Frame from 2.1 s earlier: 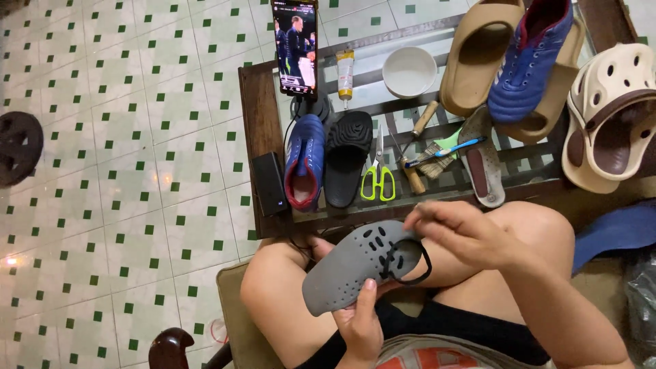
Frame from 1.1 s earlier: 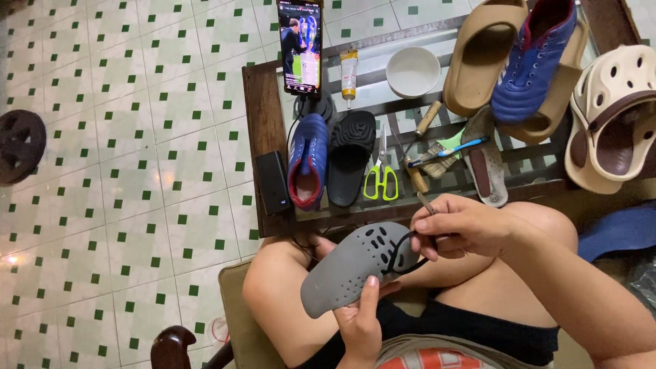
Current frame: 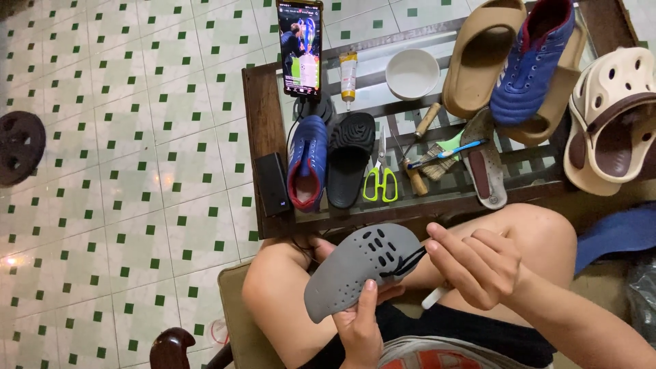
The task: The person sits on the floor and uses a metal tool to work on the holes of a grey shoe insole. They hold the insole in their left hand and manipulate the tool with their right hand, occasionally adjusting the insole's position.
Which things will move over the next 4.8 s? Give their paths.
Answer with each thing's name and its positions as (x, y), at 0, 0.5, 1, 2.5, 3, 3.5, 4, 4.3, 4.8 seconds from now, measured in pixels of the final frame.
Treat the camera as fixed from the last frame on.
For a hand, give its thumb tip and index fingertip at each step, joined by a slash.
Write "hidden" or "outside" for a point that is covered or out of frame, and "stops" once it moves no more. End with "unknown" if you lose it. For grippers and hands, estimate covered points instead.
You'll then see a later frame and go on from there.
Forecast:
metal tweezers: (447, 287) (470, 280) (500, 243) (441, 304) stops
black shoelace: (408, 262) (408, 265) (419, 262) (422, 254) (424, 254) (428, 259) (428, 262) (424, 260) (423, 255)
right hand: (442, 258)/(433, 241) (442, 254)/(451, 263) (513, 236)/(479, 198) (427, 302)/(417, 287) (424, 299)/(414, 286) stops

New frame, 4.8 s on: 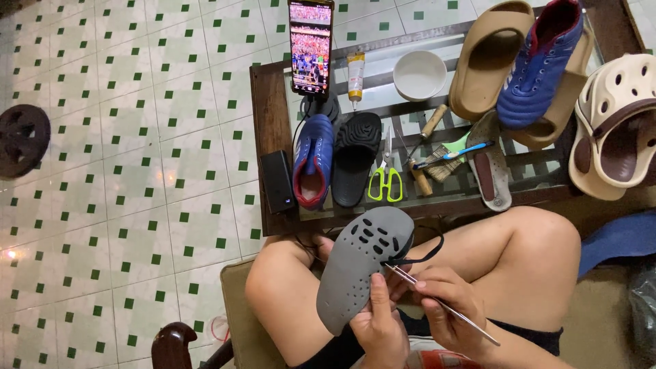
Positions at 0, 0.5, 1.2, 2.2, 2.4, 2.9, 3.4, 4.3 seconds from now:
metal tweezers: (444, 304) (443, 304) (449, 292) (448, 300) (447, 301) (454, 302) (446, 302) (443, 299)
left hand: (377, 278)/(374, 258) (380, 280)/(369, 258) (379, 282)/(364, 262) (381, 285)/(375, 268) (381, 286)/(366, 266) (377, 281)/(359, 262) (375, 277)/(393, 269) (379, 282)/(368, 259)
right hand: (429, 301)/(419, 284) (425, 298)/(417, 284) (422, 291)/(413, 274) (425, 292)/(417, 279) (423, 293)/(414, 281) (433, 294)/(426, 282) (424, 296)/(416, 282) (420, 289)/(413, 278)

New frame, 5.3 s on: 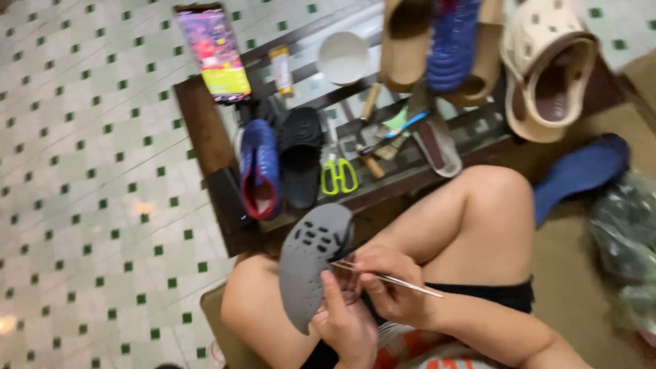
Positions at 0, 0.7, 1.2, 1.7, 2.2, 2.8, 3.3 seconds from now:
grey perforated insole: (311, 262) (314, 262) (319, 256) (295, 251) (284, 250) (317, 248) (351, 244)
metal tweezers: (387, 278) (399, 282) (396, 285) (407, 317) (437, 260) (419, 278) (395, 302)
black shoelace: hidden (369, 247) (371, 249) (338, 246) (327, 245) (355, 250) (396, 259)
left hand: (326, 278)/(346, 265) (327, 278)/(352, 274) (332, 273)/(342, 266) (303, 272)/(328, 265) (294, 272)/(309, 252) (350, 279)/(331, 264) (354, 270)/(360, 271)
right hand: (367, 280)/(357, 267) (381, 281)/(368, 271) (377, 280)/(367, 270) (394, 321)/(386, 305) (423, 257)/(411, 253) (423, 294)/(404, 283) (390, 290)/(385, 285)

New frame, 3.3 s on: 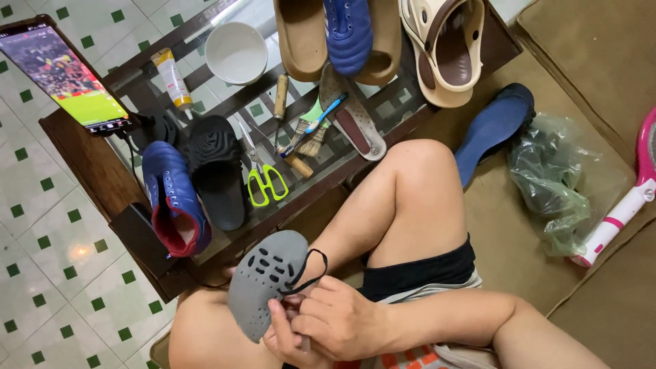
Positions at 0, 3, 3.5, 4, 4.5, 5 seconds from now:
grey perforated insole: (262, 280) hidden hidden (193, 309) (247, 277) (247, 279)
metal tweezers: (305, 340) hidden hidden (230, 360) (299, 326) (321, 314)
black shoelace: (315, 277) hidden hidden (240, 315) (304, 264) (304, 273)
right hand: (295, 332)/(295, 323) (425, 173)/(439, 133) (528, 93)/(542, 65) (464, 175)/(454, 186) (280, 360)/(265, 327) (318, 319)/(322, 311)

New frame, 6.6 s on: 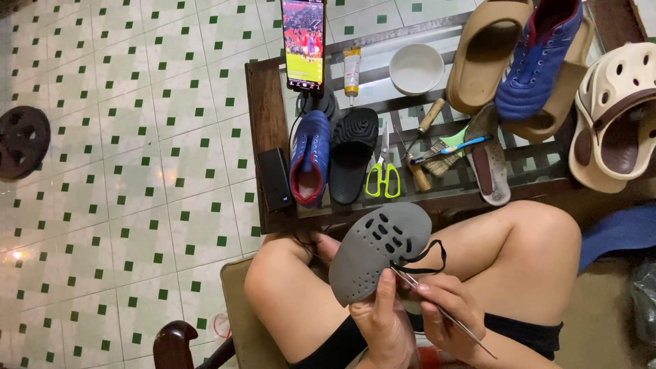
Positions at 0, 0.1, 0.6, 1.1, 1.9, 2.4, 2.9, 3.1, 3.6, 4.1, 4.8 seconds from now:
grey perforated insole: (376, 249) (377, 250) (378, 250) (376, 252) (375, 248) (375, 249) (371, 250) (373, 248) (375, 249) (373, 250) (369, 238)
metal tweezers: (444, 311) (444, 310) (446, 308) (448, 311) (446, 309) (445, 307) (444, 307) (444, 311) (445, 307) (445, 304) (460, 300)
black shoelace: (433, 268) (436, 267) (439, 265) (440, 266) (432, 264) (434, 265) (431, 264) (431, 265) (434, 265) (431, 263) (418, 248)
left hand: (386, 273)/(377, 256) (387, 273)/(380, 257) (388, 272)/(382, 260) (391, 275)/(381, 261) (385, 270)/(384, 261) (388, 271)/(385, 260) (389, 272)/(388, 262) (386, 270)/(387, 262) (388, 270)/(386, 259) (391, 272)/(391, 262) (371, 262)/(375, 254)
right hand: (428, 304)/(421, 286) (429, 303)/(420, 286) (432, 300)/(421, 285) (431, 301)/(421, 285) (428, 300)/(422, 283) (429, 298)/(420, 285) (425, 296)/(417, 283) (428, 301)/(421, 285) (429, 298)/(422, 283) (426, 294)/(418, 281) (435, 291)/(428, 278)

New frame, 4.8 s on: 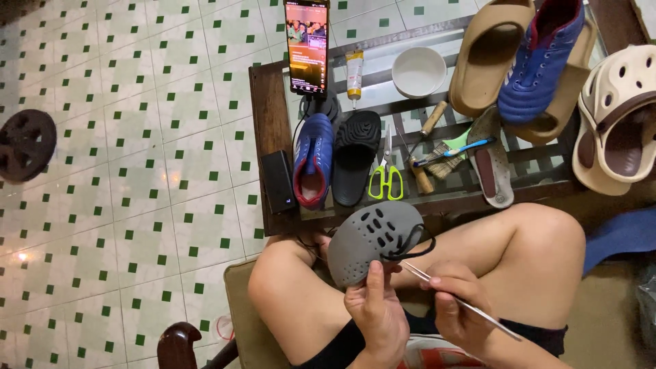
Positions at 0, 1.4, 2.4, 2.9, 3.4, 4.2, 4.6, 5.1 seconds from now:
grey perforated insole: (370, 240) (359, 260) (385, 251) (387, 248) (394, 237) (392, 263) (379, 247) (390, 257)
metal tweezers: (461, 301) (448, 174) (425, 277) hidden hidden hidden hidden (506, 286)
black shoelace: (419, 250) (380, 282) (442, 271) (448, 270) (453, 246) (445, 237) (429, 224) (410, 234)
left hand: (372, 264)/(376, 256) (360, 287)/(348, 268) (391, 274)/(339, 263) (391, 271)/(340, 257) (397, 262)/(329, 246) (400, 278)/(404, 268) (389, 257)/(390, 248) (391, 262)/(414, 255)
right hand: (436, 293)/(430, 279) (431, 176)/(416, 180) (415, 288)/(413, 287) (406, 271)/(412, 272) (416, 253)/(417, 255) (416, 260)/(410, 267) (431, 245)/(420, 231) (508, 295)/(464, 282)

